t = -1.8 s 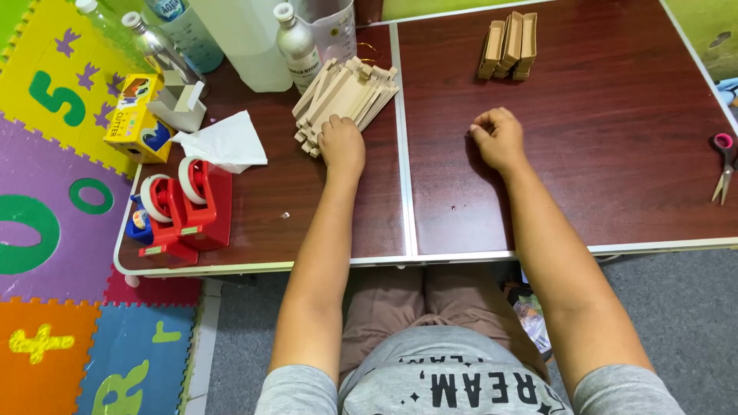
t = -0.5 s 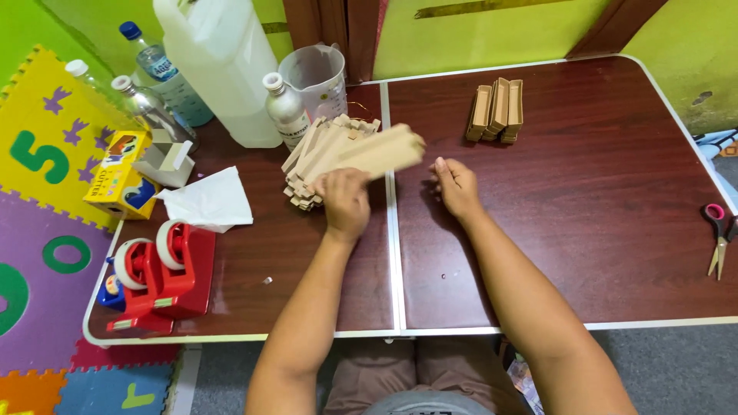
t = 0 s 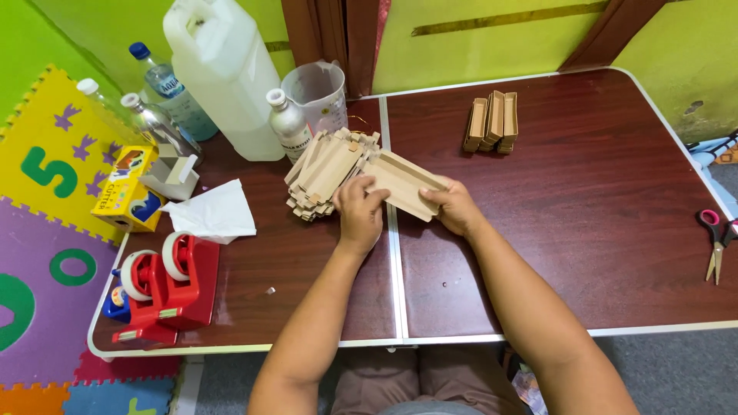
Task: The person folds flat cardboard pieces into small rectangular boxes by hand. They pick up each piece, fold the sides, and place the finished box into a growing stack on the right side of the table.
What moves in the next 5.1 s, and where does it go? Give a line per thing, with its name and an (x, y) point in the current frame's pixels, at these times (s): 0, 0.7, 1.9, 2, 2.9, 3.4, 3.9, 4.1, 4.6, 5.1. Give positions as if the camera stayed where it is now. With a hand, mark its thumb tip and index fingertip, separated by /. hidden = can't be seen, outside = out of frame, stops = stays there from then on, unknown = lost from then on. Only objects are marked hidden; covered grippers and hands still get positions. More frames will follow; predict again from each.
brown cardboard box piece: (404, 184) (386, 194) (382, 199) (386, 204) (378, 198) (376, 197) (403, 219) (404, 221) (410, 226) (395, 201)
left hand: (379, 194)/(387, 196) (394, 198)/(392, 203) (397, 191)/(393, 199) (402, 195)/(396, 204) (386, 191)/(384, 198) (385, 190)/(381, 192) (410, 218)/(411, 214) (411, 220)/(412, 217) (415, 224)/(417, 223) (391, 191)/(393, 199)
right hand: (419, 190)/(417, 178) (405, 201)/(407, 198) (400, 207)/(393, 202) (401, 204)/(400, 193) (399, 203)/(401, 211) (400, 202)/(408, 219) (414, 192)/(416, 205) (414, 190)/(415, 201) (420, 182)/(418, 188) (405, 202)/(408, 202)

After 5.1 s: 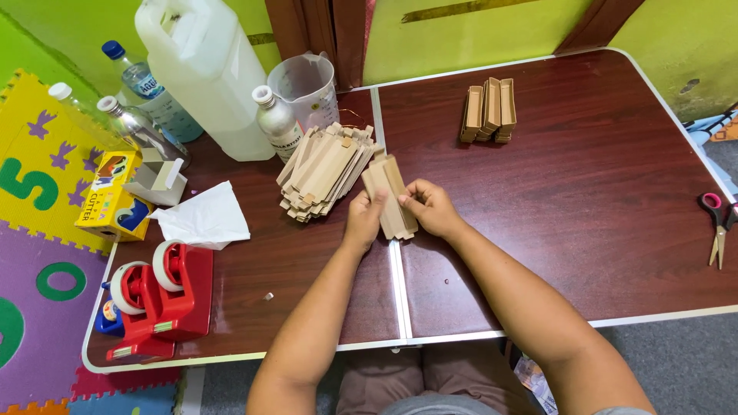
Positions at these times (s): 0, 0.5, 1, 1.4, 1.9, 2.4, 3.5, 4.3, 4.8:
brown cardboard box piece: (390, 197) (395, 194) (392, 195) (389, 207) (396, 194) (421, 202) (382, 199) (367, 199) (398, 222)
left hand: (385, 188)/(388, 196) (395, 194)/(394, 200) (391, 195)/(389, 205) (368, 186)/(367, 199) (394, 197)/(391, 204) (411, 221)/(405, 222) (382, 187)/(383, 197) (368, 182)/(364, 181) (405, 209)/(401, 210)
right hand: (400, 198)/(403, 198) (401, 197)/(405, 197) (385, 210)/(392, 206) (387, 228)/(391, 221) (391, 194)/(394, 204) (415, 179)/(420, 180) (387, 207)/(399, 220) (383, 207)/(390, 214) (400, 192)/(399, 194)

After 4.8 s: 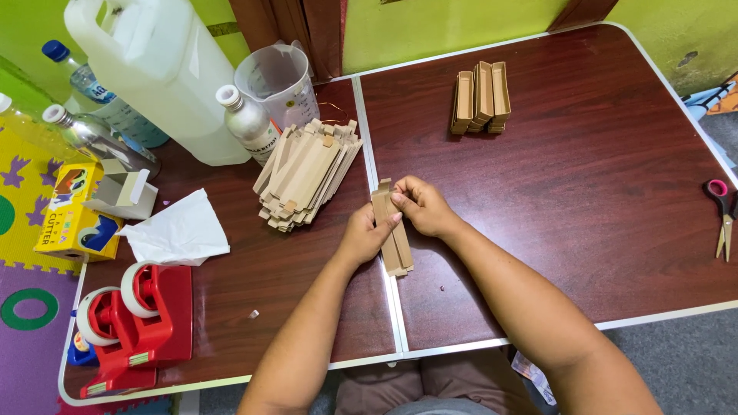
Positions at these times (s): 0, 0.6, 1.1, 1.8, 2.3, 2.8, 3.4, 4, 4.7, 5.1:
brown cardboard box piece: (392, 228) (367, 206) (369, 202) (369, 202) (365, 199) (364, 197) (368, 199) (376, 208) (381, 220) (384, 222)
left hand: (399, 213)/(395, 215) (369, 188)/(366, 193) (367, 192)/(368, 200) (365, 196)/(363, 195) (367, 198)/(364, 192) (360, 192)/(365, 192) (358, 188)/(367, 177) (368, 191)/(379, 189) (382, 200)/(389, 203) (384, 201)/(391, 204)
right hand: (393, 194)/(392, 197) (383, 214)/(384, 213) (385, 211)/(382, 194) (385, 215)/(386, 204) (385, 218)/(380, 205) (377, 222)/(377, 205) (381, 221)/(377, 206) (385, 216)/(385, 188) (383, 212)/(390, 170) (386, 212)/(391, 185)

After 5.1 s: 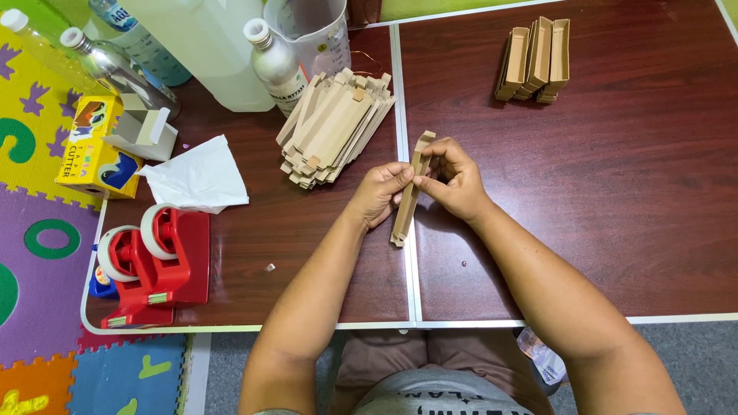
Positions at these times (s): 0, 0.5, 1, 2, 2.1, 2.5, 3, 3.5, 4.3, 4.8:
brown cardboard box piece: (412, 189) (410, 193) (407, 195) (402, 198) (404, 198) (403, 198) (393, 158) (420, 155) stops
left hand: (415, 166)/(422, 170) (416, 168)/(421, 174) (414, 166)/(419, 172) (416, 169)/(421, 175) (418, 172)/(423, 174) (419, 173)/(424, 176) (371, 146)/(371, 136) (405, 169)/(395, 156) (411, 168)/(419, 150) (410, 169)/(418, 153)
right hand: (415, 179)/(424, 150) (416, 179)/(427, 135) (416, 176)/(424, 149) (429, 165)/(432, 161) (433, 164)/(435, 162) (434, 161)/(435, 164) (410, 180)/(408, 160) (448, 139)/(448, 130) (437, 146)/(454, 124) (433, 147)/(443, 135)

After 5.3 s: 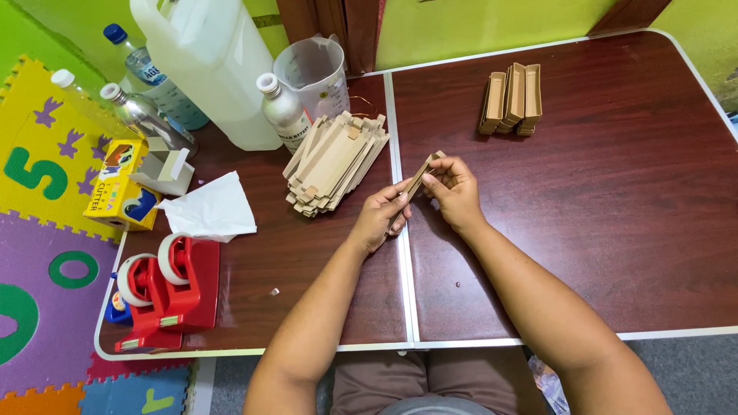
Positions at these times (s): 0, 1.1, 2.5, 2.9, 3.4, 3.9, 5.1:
brown cardboard box piece: (415, 186) (412, 192) (406, 178) (406, 181) (405, 181) (408, 197) (400, 171)
left hand: (404, 195)/(411, 180) (408, 194)/(413, 180) (397, 184)/(401, 176) (405, 187)/(406, 171) (404, 186)/(404, 170) (397, 189)/(407, 185) (366, 176)/(366, 163)
right hand: (423, 176)/(431, 161) (432, 172)/(430, 160) (422, 180)/(436, 149) (416, 188)/(421, 159) (415, 190)/(423, 157) (429, 177)/(428, 153) (430, 173)/(431, 161)

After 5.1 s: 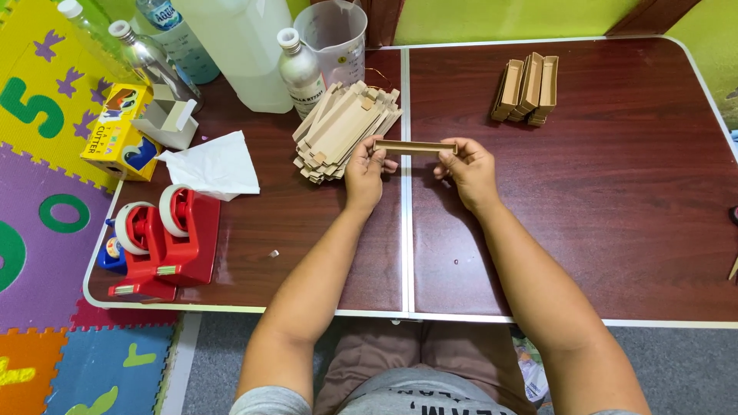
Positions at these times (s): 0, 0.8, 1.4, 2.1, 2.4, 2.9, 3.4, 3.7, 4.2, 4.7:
brown cardboard box piece: (414, 148) (409, 147) (405, 150) (465, 92) (515, 78) (524, 83) (511, 80) stops
left hand: (379, 149)/(380, 136) (368, 144)/(373, 139) (365, 142)/(370, 133) (393, 154)/(371, 134) (402, 163)/(382, 138) (405, 167)/(390, 141) (402, 164)/(395, 140) (400, 161)/(402, 143) (401, 161)/(404, 147) (345, 142)/(345, 135)
right hand: (444, 153)/(446, 140) (448, 149)/(449, 136) (435, 161)/(439, 147) (472, 130)/(479, 128) (508, 117)/(510, 116) (521, 116)/(520, 105) (504, 120)/(526, 99) (487, 128)/(510, 100) (484, 126)/(518, 96) (436, 160)/(443, 146)

